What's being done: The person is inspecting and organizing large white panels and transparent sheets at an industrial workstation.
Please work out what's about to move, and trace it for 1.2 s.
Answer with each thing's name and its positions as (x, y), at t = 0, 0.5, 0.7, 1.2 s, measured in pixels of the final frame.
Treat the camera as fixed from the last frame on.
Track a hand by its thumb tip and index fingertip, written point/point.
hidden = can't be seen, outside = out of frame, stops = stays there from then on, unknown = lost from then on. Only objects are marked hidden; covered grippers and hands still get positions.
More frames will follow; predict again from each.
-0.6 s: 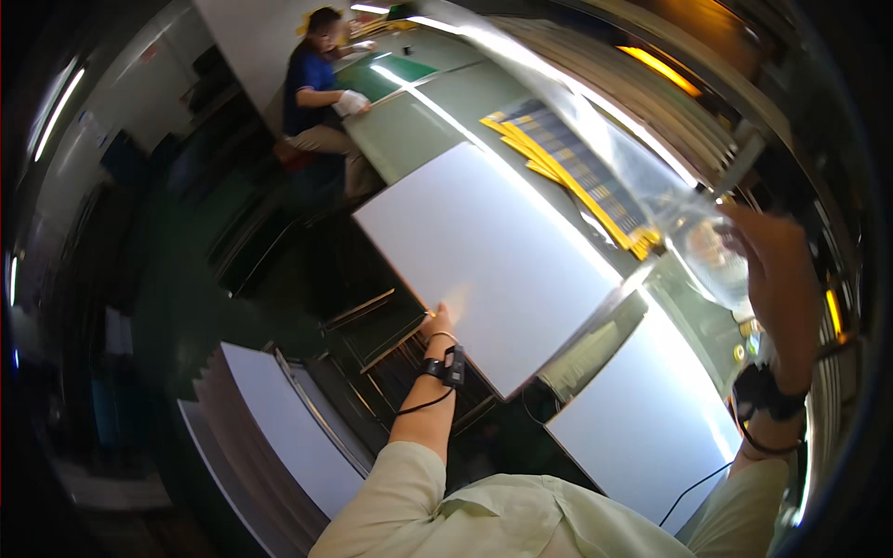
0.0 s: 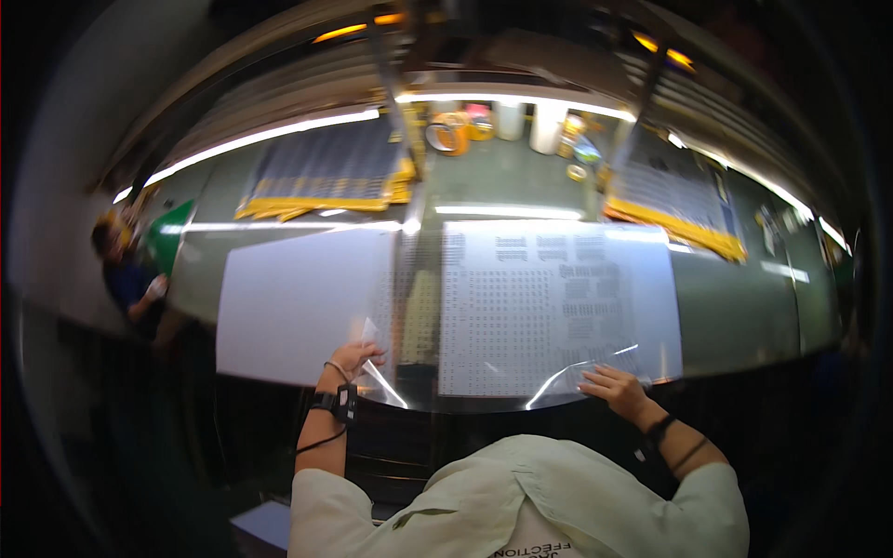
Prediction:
transparent sheet with black printed pattern: (505, 315) (559, 302) (584, 290) (596, 284)
left hand: (373, 342)/(376, 343) (414, 337)/(414, 343) (423, 250)/(424, 257) (459, 229)/(460, 232)
right hand: (599, 386)/(587, 383) (656, 388)/(654, 389) (677, 368)/(676, 367) (684, 348)/(682, 341)

